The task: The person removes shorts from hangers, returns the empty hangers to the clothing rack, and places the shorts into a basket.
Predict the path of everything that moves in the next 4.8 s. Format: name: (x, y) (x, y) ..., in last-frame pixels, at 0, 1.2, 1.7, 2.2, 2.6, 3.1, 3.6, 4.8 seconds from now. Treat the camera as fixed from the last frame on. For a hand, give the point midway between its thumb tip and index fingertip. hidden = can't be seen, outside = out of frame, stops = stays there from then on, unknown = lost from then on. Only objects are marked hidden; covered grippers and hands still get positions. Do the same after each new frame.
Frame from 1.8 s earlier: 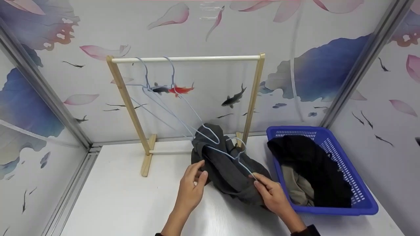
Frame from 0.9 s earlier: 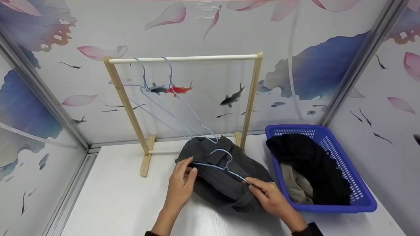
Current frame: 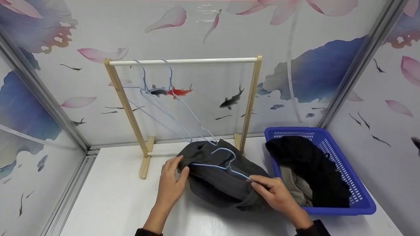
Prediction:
dark gray shorts: (223, 177) (223, 179) (222, 179) (224, 181) (222, 183) (220, 182) (219, 185) (221, 187)
light blue wire hanger: (225, 175) (228, 174) (228, 176) (229, 177) (230, 176) (229, 173) (231, 176) (233, 184)
left hand: (189, 161) (192, 163) (193, 167) (194, 169) (194, 169) (189, 165) (189, 164) (193, 165)
right hand: (253, 181) (256, 179) (255, 180) (257, 180) (258, 177) (252, 171) (247, 172) (240, 177)

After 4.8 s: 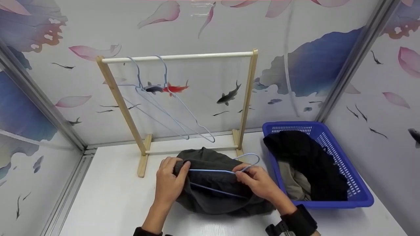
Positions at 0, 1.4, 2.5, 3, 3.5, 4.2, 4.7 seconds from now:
left hand: (191, 162) (186, 160) (180, 160) (180, 161) (180, 161) (181, 163) (183, 163)
right hand: (238, 173) (242, 172) (245, 172) stops

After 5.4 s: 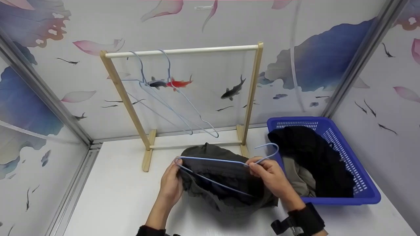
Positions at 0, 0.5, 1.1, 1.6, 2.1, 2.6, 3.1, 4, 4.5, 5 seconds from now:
light blue wire hanger: (234, 174) (234, 173) (235, 173) (236, 171) (237, 170) (239, 167) (242, 165) (246, 159) (249, 155) (251, 147)
left hand: (186, 158) (190, 160) (190, 160) (190, 160) (190, 161) (191, 162) (192, 161) (197, 162) (202, 162) (204, 165)
right hand: (251, 165) (252, 163) (252, 163) (253, 163) (254, 164) (257, 162) (260, 160) (264, 155) (268, 151) (270, 146)

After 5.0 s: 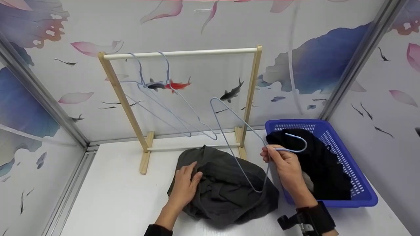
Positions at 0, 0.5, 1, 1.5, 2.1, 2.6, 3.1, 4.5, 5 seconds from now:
light blue wire hanger: (250, 149) (250, 146) (249, 141) (248, 135) (247, 135) (246, 131) (243, 126) (245, 98) (246, 93)
left hand: (203, 167) (203, 168) (206, 167) (207, 165) (207, 166) (208, 163) (208, 161) stops
right hand: (269, 149) (267, 145) (266, 139) (263, 132) (259, 134) (257, 128) (253, 122) (255, 89) (256, 82)

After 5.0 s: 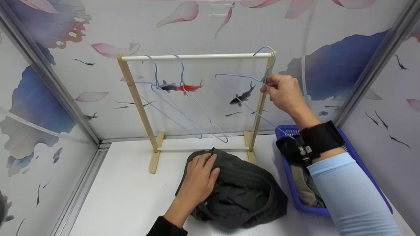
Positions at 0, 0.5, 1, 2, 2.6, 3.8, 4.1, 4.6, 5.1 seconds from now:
left hand: (220, 162) (220, 162) (219, 163) (218, 164) (218, 164) (209, 165) (206, 166) (202, 166) (199, 168)
right hand: (268, 87) (268, 85) (264, 87) (263, 91) (273, 98) (274, 141) (265, 152) (255, 162) (244, 171)

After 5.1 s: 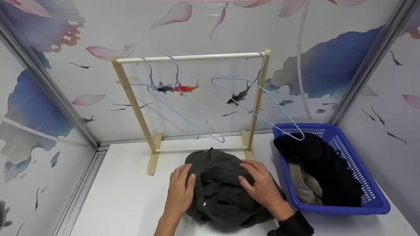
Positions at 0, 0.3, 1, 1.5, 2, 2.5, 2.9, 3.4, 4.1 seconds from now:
dark gray shorts: (230, 189) (230, 189) (230, 188) (231, 187) (230, 187) (229, 184) (231, 185) (240, 188) (255, 184)
left hand: (197, 168) (195, 169) (192, 169) (190, 170) (191, 170) (191, 171) (195, 173) (201, 174) (210, 176)
right hand: (242, 170) (232, 179) (225, 188) (227, 186) (234, 183) (243, 179) (246, 175) (254, 171) (270, 164)

